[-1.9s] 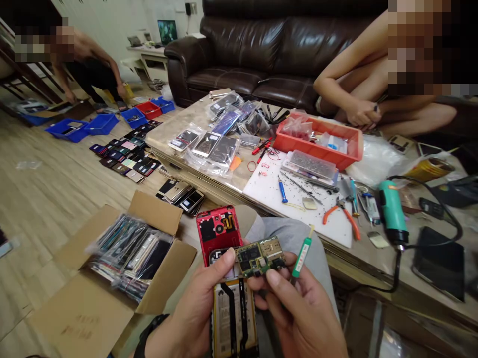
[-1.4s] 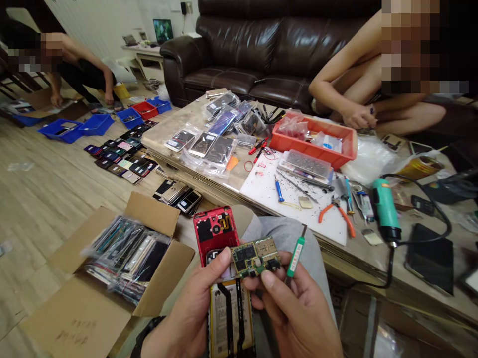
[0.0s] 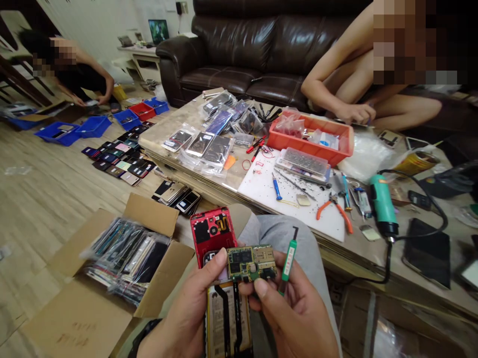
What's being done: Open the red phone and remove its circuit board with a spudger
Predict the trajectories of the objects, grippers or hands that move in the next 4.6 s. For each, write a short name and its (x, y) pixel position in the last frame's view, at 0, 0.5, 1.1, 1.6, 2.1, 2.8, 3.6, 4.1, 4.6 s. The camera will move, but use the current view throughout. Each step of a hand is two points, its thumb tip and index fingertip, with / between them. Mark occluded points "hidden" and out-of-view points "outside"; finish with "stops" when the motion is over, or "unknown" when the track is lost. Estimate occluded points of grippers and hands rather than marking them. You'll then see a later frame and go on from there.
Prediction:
green spudger: (290, 259) (287, 256) (286, 253) (285, 253) (284, 253) (282, 253) stops
right hand: (255, 272)/(259, 254) (251, 272)/(252, 252) (253, 268)/(253, 253) (252, 267)/(255, 255) (249, 267)/(252, 256) (249, 268)/(252, 258) (248, 266)/(250, 257) stops

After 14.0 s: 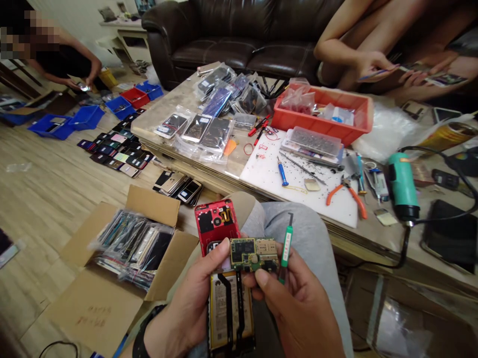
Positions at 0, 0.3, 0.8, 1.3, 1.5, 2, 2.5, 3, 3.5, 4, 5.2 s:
red phone back cover: (217, 226) (217, 225) (217, 225) (217, 225) (217, 225) (217, 225) (217, 225) (217, 228) (220, 233) (224, 238) (236, 243)
phone body with battery: (229, 299) (231, 299) (231, 299) (231, 298) (231, 298) (231, 298) (231, 299) (232, 307) (229, 323) (229, 333) (238, 339)
green circuit board: (254, 254) (255, 254) (255, 254) (254, 253) (254, 253) (255, 253) (255, 254) (257, 258) (250, 273) (236, 273) (243, 287)
green spudger: (288, 246) (287, 246) (287, 246) (286, 245) (286, 245) (287, 245) (287, 246) (290, 255) (281, 272) (263, 274) (264, 268)
left hand: (230, 240)/(252, 250) (231, 240)/(254, 258) (231, 240)/(254, 260) (232, 240)/(254, 258) (232, 239)/(253, 254) (231, 239)/(253, 255) (232, 239)/(254, 253) (235, 245)/(259, 257) (225, 246)/(261, 268) (219, 247)/(262, 293) (230, 251)/(275, 293)
right hand: (252, 262)/(253, 251) (253, 262)/(254, 251) (254, 262)/(255, 251) (254, 262)/(254, 253) (255, 263)/(255, 252) (255, 262)/(255, 251) (256, 263)/(258, 254) (256, 266)/(273, 236) (254, 295)/(249, 275) (252, 281)/(240, 268) (254, 280)/(250, 278)

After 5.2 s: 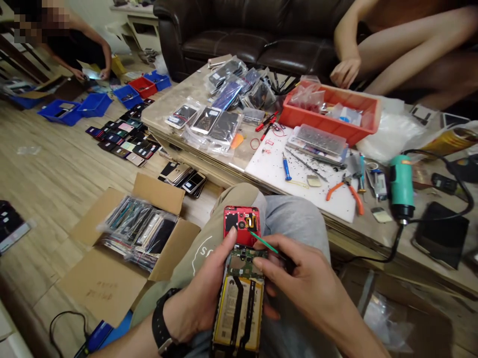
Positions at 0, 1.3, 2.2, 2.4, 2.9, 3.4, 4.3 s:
red phone back cover: (241, 226) (242, 226) (216, 195) (215, 192) (210, 184) (220, 172) (227, 170)
phone body with battery: (240, 302) (242, 301) (233, 255) (230, 246) (229, 229) (239, 213) (244, 208)
green circuit board: (246, 263) (247, 262) (227, 222) (225, 216) (223, 207) (234, 192) (239, 188)
green spudger: (267, 245) (267, 243) (314, 226) (333, 188) (315, 172) stops
left hand: (235, 232)/(274, 269) (239, 237)/(272, 267) (226, 207)/(244, 209) (223, 205)/(238, 206) (218, 196)/(234, 196) (229, 180)/(241, 183) (227, 174)/(246, 179)
right hand: (257, 257)/(253, 256) (261, 256)/(258, 260) (306, 227)/(291, 231) (330, 189)/(325, 183) (298, 185)/(289, 191) (281, 139)/(283, 140) (264, 143)/(268, 143)

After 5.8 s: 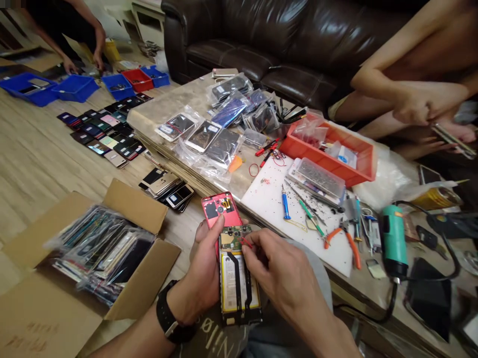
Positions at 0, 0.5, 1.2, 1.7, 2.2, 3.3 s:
red phone back cover: (221, 211) (221, 210) (216, 213) (215, 225) (224, 278) (249, 289)
phone body with battery: (239, 275) (239, 273) (236, 280) (238, 302) (241, 300) (263, 302)
green circuit board: (234, 238) (233, 237) (231, 239) (236, 255) (245, 253) hidden
small red phone part: (243, 242) (239, 242) (233, 248) (234, 263) (241, 261) hidden
left hand: (227, 216)/(238, 218) (225, 215)/(237, 218) (223, 222)/(244, 230) (223, 238)/(237, 242) (238, 282)/(224, 242) (269, 317)/(242, 256)
right hand: (245, 245)/(246, 252) (247, 244)/(238, 239) (271, 265)/(263, 278) (251, 331)/(221, 305) (250, 318)/(227, 301) (268, 322)/(232, 306)

